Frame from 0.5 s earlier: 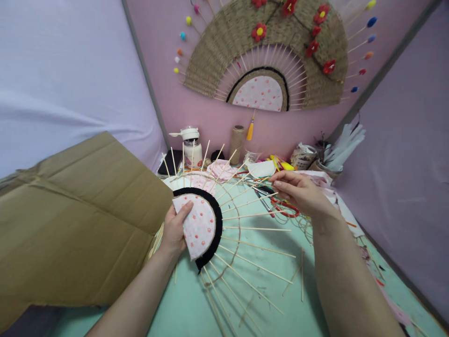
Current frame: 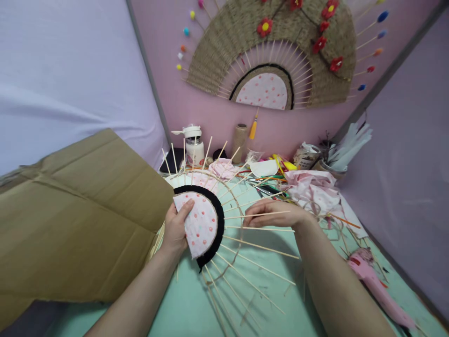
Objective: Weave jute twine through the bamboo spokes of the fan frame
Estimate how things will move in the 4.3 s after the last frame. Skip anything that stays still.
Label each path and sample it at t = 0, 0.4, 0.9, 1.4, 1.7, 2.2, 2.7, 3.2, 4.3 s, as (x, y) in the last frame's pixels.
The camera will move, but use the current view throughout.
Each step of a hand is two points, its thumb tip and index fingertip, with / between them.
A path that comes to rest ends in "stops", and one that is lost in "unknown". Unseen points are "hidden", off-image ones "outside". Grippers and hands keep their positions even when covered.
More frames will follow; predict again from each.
bamboo-spoke fan frame with pink dotted centre: (209, 221) (204, 215) (205, 214) (202, 212) (204, 214) (222, 227) (240, 234) (218, 216) (216, 214)
strand of jute twine: (244, 223) (269, 213) (293, 204) (276, 217) (238, 231) (255, 227) (283, 222) (292, 218) (290, 233)
left hand: (194, 200)/(189, 200) (190, 198)/(185, 197) (191, 198)/(186, 198) (188, 197)/(186, 195) (189, 198)/(187, 196) (208, 208)/(205, 207) (227, 241)/(230, 243) (214, 224)/(208, 229) (212, 220)/(207, 224)
right hand: (251, 224)/(245, 231) (261, 212)/(253, 212) (281, 189)/(279, 193) (263, 214)/(266, 219) (238, 239)/(244, 246) (256, 234)/(250, 221) (284, 226)/(278, 220) (294, 222)/(292, 223) (284, 243)/(278, 245)

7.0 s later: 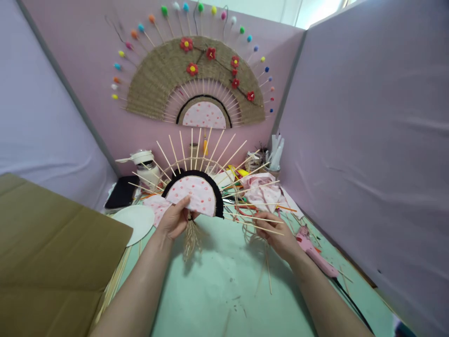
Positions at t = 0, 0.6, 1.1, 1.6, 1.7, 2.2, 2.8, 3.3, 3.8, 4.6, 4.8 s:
bamboo-spoke fan frame with pink dotted centre: (194, 186) (187, 186) (184, 183) (192, 181) (196, 183) (192, 181) (201, 184) (211, 188) (199, 187) (198, 187) (219, 195)
strand of jute twine: (251, 225) (262, 225) (262, 223) (248, 228) (245, 229) (245, 228) (247, 234) (252, 229) (256, 224) (253, 226) (253, 229)
left hand: (193, 197)/(190, 193) (186, 195)/(184, 192) (183, 192)/(181, 189) (191, 190)/(189, 186) (195, 191)/(194, 187) (191, 191)/(188, 184) (201, 195)/(199, 191) (211, 200)/(207, 194) (201, 194)/(197, 192) (195, 193)/(194, 190) (215, 202)/(215, 199)
right hand: (255, 220)/(253, 221) (268, 214)/(266, 214) (267, 216)/(267, 215) unknown

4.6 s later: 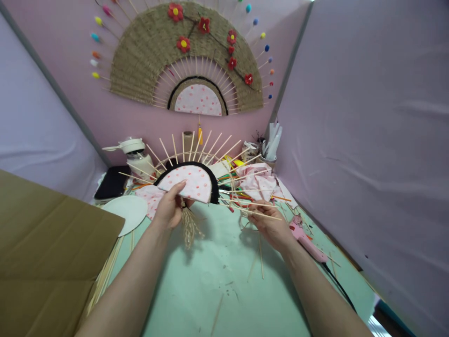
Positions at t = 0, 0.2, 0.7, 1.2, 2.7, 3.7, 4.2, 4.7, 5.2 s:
bamboo-spoke fan frame with pink dotted centre: (190, 176) (212, 185) (207, 181) (194, 183) (178, 183) (214, 185) (205, 182) (209, 182) (191, 201)
strand of jute twine: (247, 215) (247, 218) (249, 216) (251, 215) (257, 216) (250, 222) (251, 218) (252, 218) (248, 219)
left hand: (188, 182)/(186, 179) (208, 191)/(209, 188) (202, 188)/(201, 185) (193, 188)/(193, 186) (177, 186)/(178, 182) (209, 192)/(210, 188) (205, 190)/(204, 187) (207, 192)/(206, 189) (187, 212)/(185, 208)
right hand: (251, 210)/(252, 208) (244, 215)/(244, 215) (248, 208)/(249, 212) (252, 208)/(255, 210) (262, 210)/(267, 204) (255, 205)/(254, 202) (263, 203)/(259, 203) (255, 206)/(254, 205) (249, 212)/(254, 200)

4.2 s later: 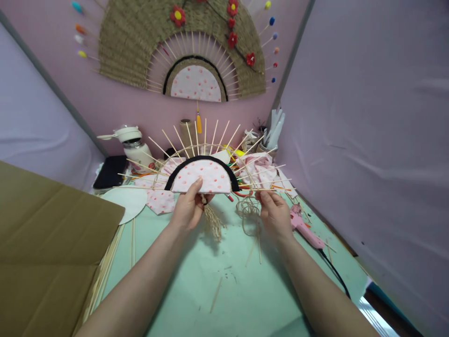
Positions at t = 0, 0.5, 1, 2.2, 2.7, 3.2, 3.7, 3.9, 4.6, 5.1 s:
bamboo-spoke fan frame with pink dotted centre: (203, 170) (207, 171) (189, 190) (200, 203) (196, 209) (192, 213) (192, 213) (191, 213) (187, 217) (185, 218)
strand of jute twine: (250, 206) (250, 207) (246, 207) (239, 215) (235, 221) (232, 220) (232, 222) (231, 222) (226, 225) (243, 212)
left hand: (202, 178)/(201, 176) (205, 181)/(204, 178) (185, 201)/(183, 197) unknown
right hand: (262, 192)/(258, 191) (254, 195)/(252, 194) (248, 201)/(252, 189) (241, 205)/(239, 207) (236, 213)/(233, 215) (231, 222)/(233, 226) (229, 223)/(232, 227) (229, 222)/(232, 227) (225, 227)/(226, 229) (239, 217)/(240, 222)

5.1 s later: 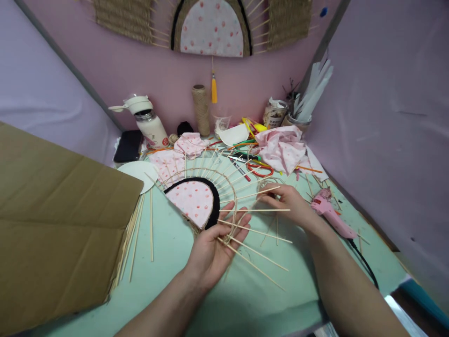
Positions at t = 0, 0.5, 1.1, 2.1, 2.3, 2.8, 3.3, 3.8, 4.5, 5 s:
bamboo-spoke fan frame with pink dotted centre: (199, 195) (196, 197) (193, 198) (199, 214) (198, 214) (195, 213) (195, 214) (204, 223) (212, 224) (229, 215)
strand of jute twine: (262, 192) (273, 192) (272, 194) (247, 199) (248, 200) (271, 193) (265, 190) (246, 190) (245, 194) (260, 187)
left hand: (234, 229)/(232, 205) (227, 234)/(227, 211) (219, 220)/(226, 210) (211, 250)/(231, 221) (211, 252)/(229, 220) (207, 250)/(223, 223) (208, 251)/(225, 224) (223, 266)/(240, 244) (186, 237)/(179, 220) (204, 204)/(206, 198)
right hand: (257, 197)/(257, 202) (278, 197)/(277, 193) (270, 193)/(276, 198) (242, 196)/(250, 202) (243, 197)/(250, 201) (270, 202)/(269, 200) (264, 189)/(269, 187) (245, 186)/(248, 188) (252, 187)/(255, 188) (260, 183)/(263, 187)

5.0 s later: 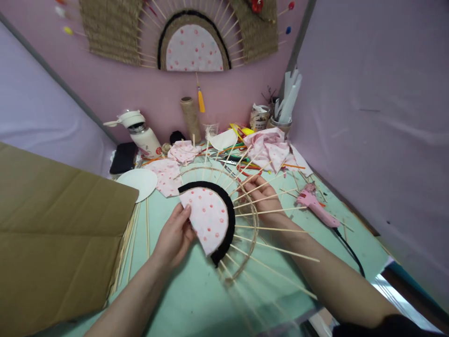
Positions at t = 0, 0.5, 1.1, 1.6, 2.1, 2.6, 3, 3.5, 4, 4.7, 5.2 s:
bamboo-spoke fan frame with pink dotted centre: (217, 213) (171, 220) (100, 229) (141, 233) (156, 221) (168, 212) (167, 211) (172, 213) (178, 218) stops
strand of jute twine: (244, 185) (236, 200) (282, 183) (262, 168) (195, 206) (215, 190) (234, 179) (220, 174) (212, 175) (229, 158) (227, 162)
right hand: (243, 182)/(248, 186) (233, 202)/(236, 202) (297, 158)/(301, 157) (260, 137)/(263, 130) (194, 214)/(200, 216) (215, 182)/(220, 188) (238, 165)/(243, 170) (216, 170)/(221, 172) (208, 171)/(213, 173) (225, 148)/(230, 153) (223, 150)/(228, 157)

